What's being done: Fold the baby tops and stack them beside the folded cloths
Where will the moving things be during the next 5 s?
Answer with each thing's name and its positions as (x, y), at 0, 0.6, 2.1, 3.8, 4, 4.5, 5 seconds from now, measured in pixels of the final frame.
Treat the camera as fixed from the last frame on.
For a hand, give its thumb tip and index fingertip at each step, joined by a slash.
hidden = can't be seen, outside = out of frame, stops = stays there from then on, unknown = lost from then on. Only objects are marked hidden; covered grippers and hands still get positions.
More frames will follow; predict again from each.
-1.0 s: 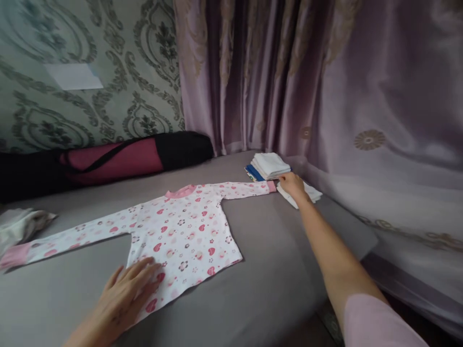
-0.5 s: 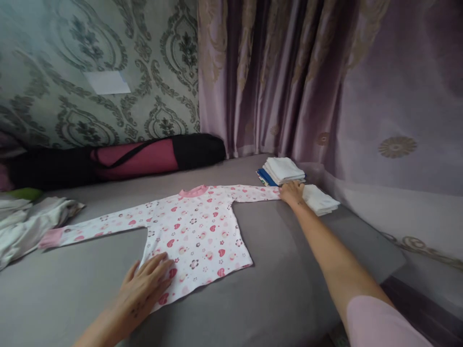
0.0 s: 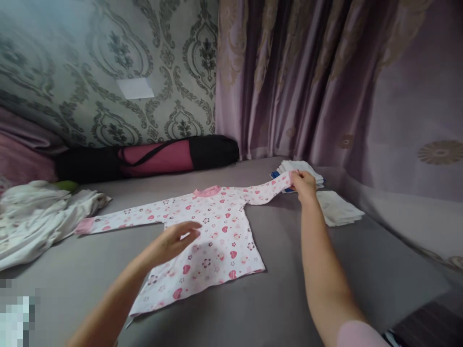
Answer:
white baby top with pink print: (206, 238) (215, 234) (205, 242) (212, 242) (213, 243) (215, 240) (209, 238)
left hand: (199, 234)/(203, 230) (259, 163)/(259, 165) (183, 203)/(187, 196) (237, 186)/(236, 189) (237, 186)/(236, 188) (236, 186)/(231, 183) (194, 205)/(191, 199)
right hand: (291, 172)/(289, 173) (248, 171)/(248, 171) (238, 208)/(237, 204) (243, 208)/(240, 208) (245, 209)/(241, 209) (240, 201)/(241, 205) (197, 208)/(199, 198)

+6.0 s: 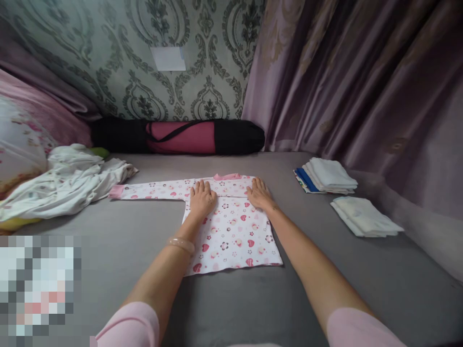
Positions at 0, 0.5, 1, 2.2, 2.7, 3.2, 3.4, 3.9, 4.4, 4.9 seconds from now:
white baby top with pink print: (229, 222) (230, 223) (227, 222) (226, 216) (223, 218) (217, 222) (222, 224) (229, 221) stops
right hand: (248, 187)/(253, 179) (244, 186)/(250, 177) (235, 188)/(238, 177) (184, 193)/(190, 181) (183, 192)/(192, 180) unknown

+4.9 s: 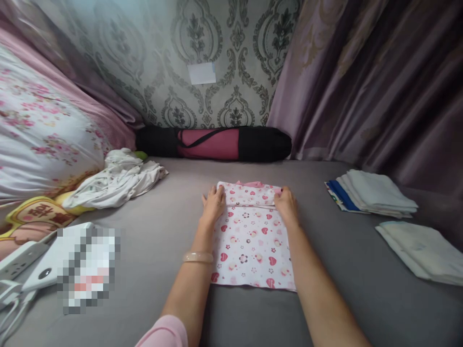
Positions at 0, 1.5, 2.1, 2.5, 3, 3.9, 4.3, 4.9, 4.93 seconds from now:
white baby top with pink print: (250, 234) (249, 234) (250, 232) (249, 233) (249, 233) (246, 235) (242, 234) stops
left hand: (223, 195)/(224, 189) (231, 195)/(227, 187) (230, 195)/(225, 187) (232, 195)/(227, 186) (224, 205)/(222, 194) (214, 211)/(216, 202) (202, 208)/(203, 202) stops
right hand: (279, 195)/(280, 190) (253, 200)/(265, 192) (263, 201)/(271, 193) (270, 191)/(271, 185) (265, 194)/(271, 187) (231, 193)/(236, 184) (223, 193)/(226, 183) (231, 188)/(237, 180) (235, 188)/(242, 180)

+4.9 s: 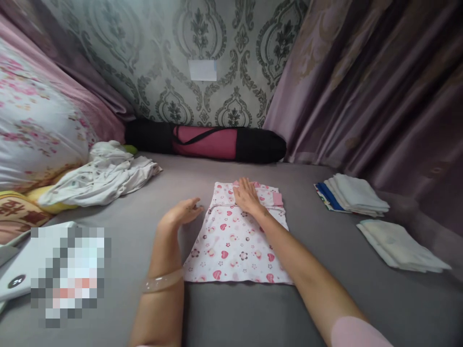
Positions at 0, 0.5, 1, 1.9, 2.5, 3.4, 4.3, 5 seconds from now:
white baby top with pink print: (240, 232) (241, 232) (244, 231) (244, 231) (245, 229) (244, 205) (245, 199) (250, 200)
right hand: (234, 188)/(240, 180) (249, 187)/(255, 182) (267, 190)/(269, 184) (303, 288)/(290, 276) (306, 275)/(296, 277) (294, 193)/(288, 192) (280, 187)/(278, 187) (276, 186)/(272, 184)

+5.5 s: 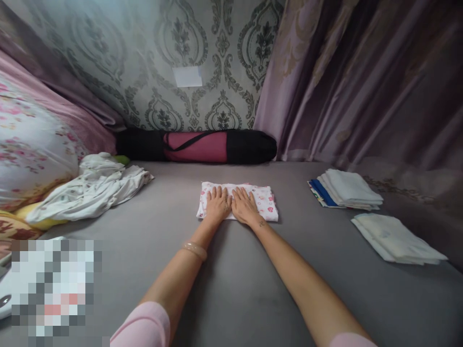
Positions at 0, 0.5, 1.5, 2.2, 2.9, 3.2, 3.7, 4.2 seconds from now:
left hand: (230, 198)/(225, 189) (225, 196)/(215, 188) (207, 203)/(205, 195) (209, 206)/(209, 198) (207, 204)/(209, 198) (205, 204)/(208, 198) (199, 200)/(202, 196) (191, 196)/(195, 192)
right hand: (234, 201)/(233, 191) (252, 198)/(256, 189) (268, 195)/(271, 188) (251, 195)/(256, 187) (225, 192)/(227, 184) unknown

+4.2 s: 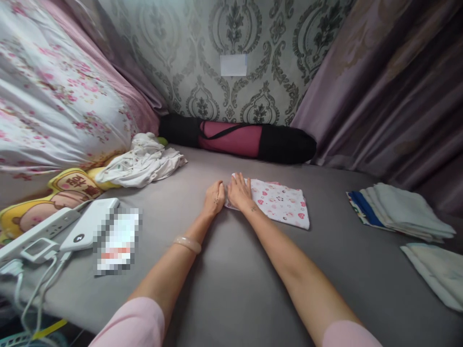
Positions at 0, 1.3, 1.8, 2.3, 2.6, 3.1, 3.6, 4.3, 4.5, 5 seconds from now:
white baby top with pink print: (269, 201) (273, 203) (273, 203) (278, 207) (286, 230) (279, 230) (278, 225) (254, 226) (246, 226) (240, 225)
left hand: (222, 185)/(225, 182) (234, 194)/(227, 194) (235, 201)/(227, 204) (235, 199)/(229, 194) (233, 221)/(227, 209) (263, 214)/(267, 210) (270, 216)/(269, 204) (249, 211)/(250, 204) (226, 205)/(227, 210) (228, 208)/(223, 224)
right hand: (229, 186)/(232, 178) (305, 206)/(306, 210) (300, 204)/(301, 209) (298, 205)/(303, 203) (305, 229)/(308, 226) (304, 228)/(307, 227) (308, 216)/(302, 208) (249, 195)/(254, 190) (233, 200)/(240, 195) (236, 196)/(232, 205)

